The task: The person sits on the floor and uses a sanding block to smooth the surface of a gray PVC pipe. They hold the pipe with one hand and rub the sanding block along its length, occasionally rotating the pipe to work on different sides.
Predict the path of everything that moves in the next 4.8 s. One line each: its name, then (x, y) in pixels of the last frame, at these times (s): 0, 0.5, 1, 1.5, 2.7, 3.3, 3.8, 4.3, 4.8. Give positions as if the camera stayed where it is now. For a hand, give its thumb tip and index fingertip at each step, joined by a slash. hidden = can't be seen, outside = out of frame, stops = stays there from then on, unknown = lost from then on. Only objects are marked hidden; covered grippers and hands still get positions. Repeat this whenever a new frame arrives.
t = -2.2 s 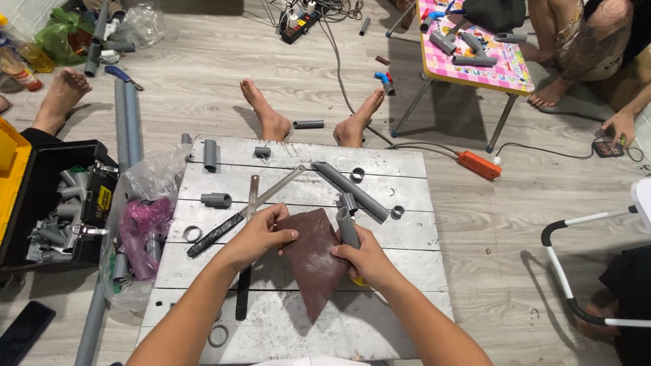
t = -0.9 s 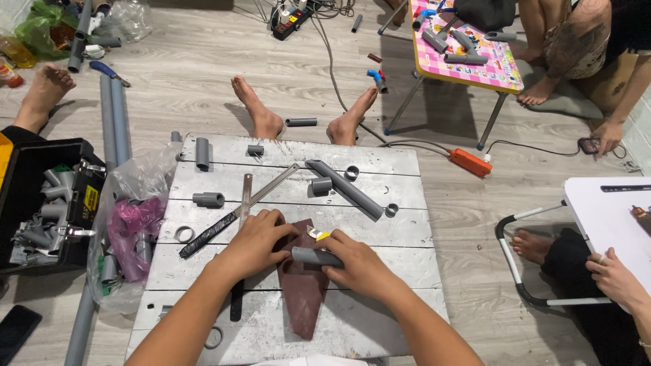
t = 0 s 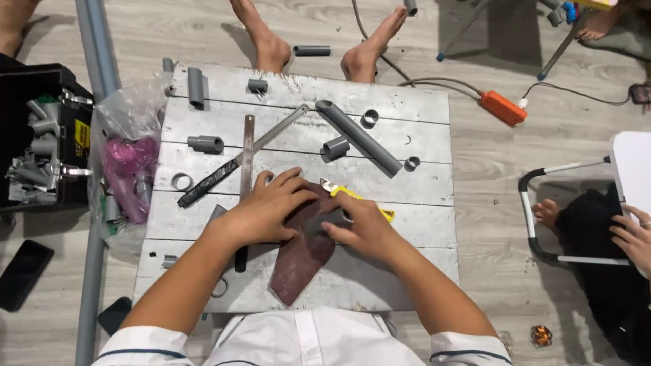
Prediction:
hand-length gray PVC pipe: (325, 223) (321, 214) (324, 202) (328, 190) (320, 203) (323, 189) (316, 202) stops
left hand: (293, 236)/(311, 199) (291, 240)/(309, 190) (291, 241)/(308, 187) (291, 237)/(303, 185) (293, 237)/(311, 189) (295, 238)/(312, 189) (294, 236)/(311, 186) stops
right hand: (323, 229)/(326, 211) (316, 219)/(317, 204) (320, 209)/(321, 194) (324, 193)/(329, 182) (314, 210)/(319, 195) (314, 190)/(333, 160) (309, 208)/(317, 190) (306, 208)/(312, 186) (310, 208)/(318, 184)

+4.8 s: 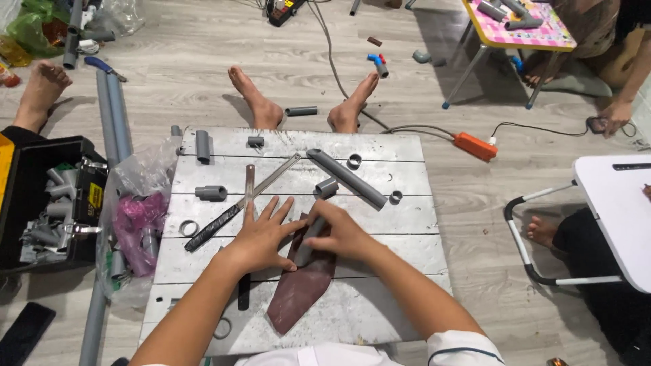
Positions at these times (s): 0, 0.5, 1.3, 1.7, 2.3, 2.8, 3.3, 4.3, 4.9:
dark red sandpaper sheet: (302, 279) (301, 274) (305, 270) (302, 273) (305, 271) (305, 271) (307, 271) (305, 275) (316, 265)
hand-length gray PVC pipe: (309, 240) (307, 238) (320, 217) (314, 231) (325, 215) (326, 216) (324, 219) (321, 223) (344, 211)
left hand: (293, 270)/(305, 223) (291, 267)/(305, 220) (293, 269)/(305, 221) (293, 270)/(303, 220) (294, 269)/(304, 218) (294, 268)/(306, 219) (294, 268)/(306, 218) (295, 272)/(304, 217) (302, 257)/(306, 230)
right hand: (304, 245)/(310, 222) (304, 247)/(309, 228) (311, 221)/(321, 203) (307, 238)/(313, 219) (318, 219)/(327, 200) (317, 219)/(327, 198) (316, 219)/(323, 197) (316, 228)/(322, 207) (334, 211)/(353, 191)

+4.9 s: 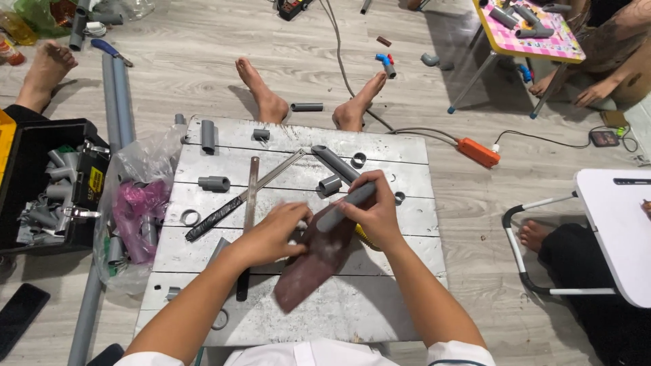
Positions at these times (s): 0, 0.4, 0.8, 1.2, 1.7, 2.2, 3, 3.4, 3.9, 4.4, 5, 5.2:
dark red sandpaper sheet: (314, 259) (307, 229) (316, 204) (307, 214) (311, 203) (305, 213) (306, 210) (307, 208) (307, 208) (315, 202) (306, 220) (306, 219)
hand-length gray PVC pipe: (345, 206) (338, 207) (326, 215) (341, 203) (329, 210) (340, 207) (338, 208) (331, 214) (330, 213) (327, 216) (342, 203) (331, 210)
left hand: (301, 251)/(306, 224) (300, 219)/(313, 199) (291, 216)/(309, 195) (294, 221)/(310, 192) (296, 215)/(308, 199) (294, 212)/(302, 197) (293, 215)/(300, 200) (291, 217)/(302, 202) (292, 219)/(307, 201) (296, 218)/(311, 199) stops
right hand: (335, 206)/(354, 187) (334, 209)/(358, 203) (324, 214)/(344, 205) (333, 205)/(359, 198) (325, 211)/(344, 197) (332, 206)/(350, 197) (332, 205)/(349, 198) (323, 214)/(339, 205) (322, 213)/(337, 203) (321, 217)/(337, 210) (331, 205)/(348, 196) (324, 211)/(340, 199)

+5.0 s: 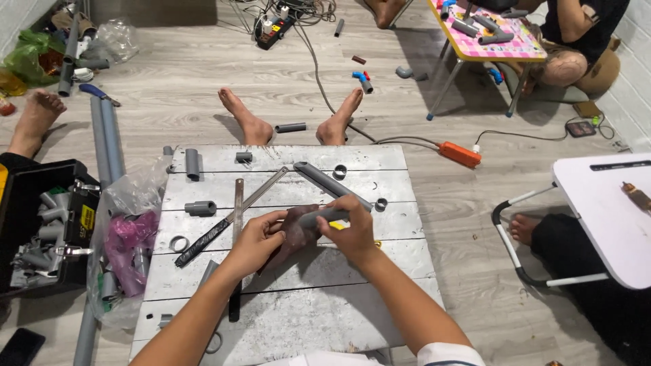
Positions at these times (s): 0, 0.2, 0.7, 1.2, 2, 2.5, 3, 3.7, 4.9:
hand-length gray PVC pipe: (323, 217) (313, 224) (309, 226) (304, 231) (305, 231) (309, 227) (308, 227) (305, 231) (318, 222)
left hand: (283, 237)/(295, 215) (283, 237)/(296, 215) (278, 237)/(293, 216) (274, 241)/(293, 217) (273, 244)/(294, 220) (272, 243)/(291, 218) (271, 243)/(292, 218) (274, 249)/(294, 218) (279, 249)/(296, 216)
right hand: (313, 219)/(329, 209) (307, 225)/(321, 213) (303, 228)/(316, 216) (298, 230)/(314, 219) (299, 233)/(315, 218) (304, 228)/(322, 214) (303, 230)/(318, 214) (299, 235)/(313, 217) (308, 223)/(325, 209)

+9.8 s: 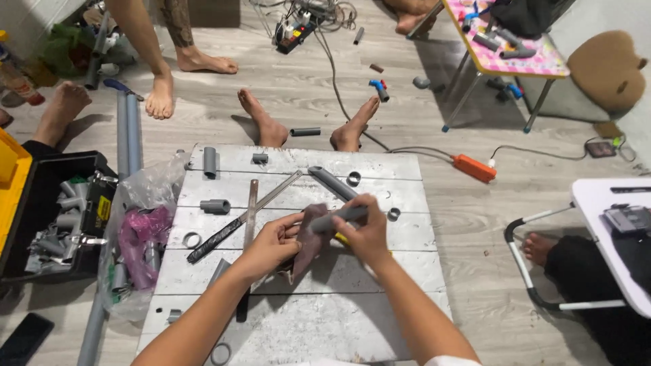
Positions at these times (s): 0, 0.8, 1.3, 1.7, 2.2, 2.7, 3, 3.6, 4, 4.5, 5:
dark red sandpaper sheet: (308, 242) (309, 241) (310, 232) (309, 236) (309, 235) (307, 239) (310, 225) (309, 238) (310, 239) (314, 229) (307, 232)
hand-length gray PVC pipe: (338, 219) (331, 220) (329, 224) (343, 214) (341, 216) (334, 221) (319, 238) (334, 223) (330, 229) (330, 232) (323, 229)
right hand: (328, 223)/(348, 209) (325, 224)/(345, 208) (325, 227)/(343, 211) (336, 217)/(358, 203) (334, 219)/(354, 206) (330, 224)/(350, 209) (313, 239)/(330, 225) (326, 223)/(347, 210) (326, 229)/(345, 219) (328, 232)/(349, 219) (325, 232)/(339, 215)

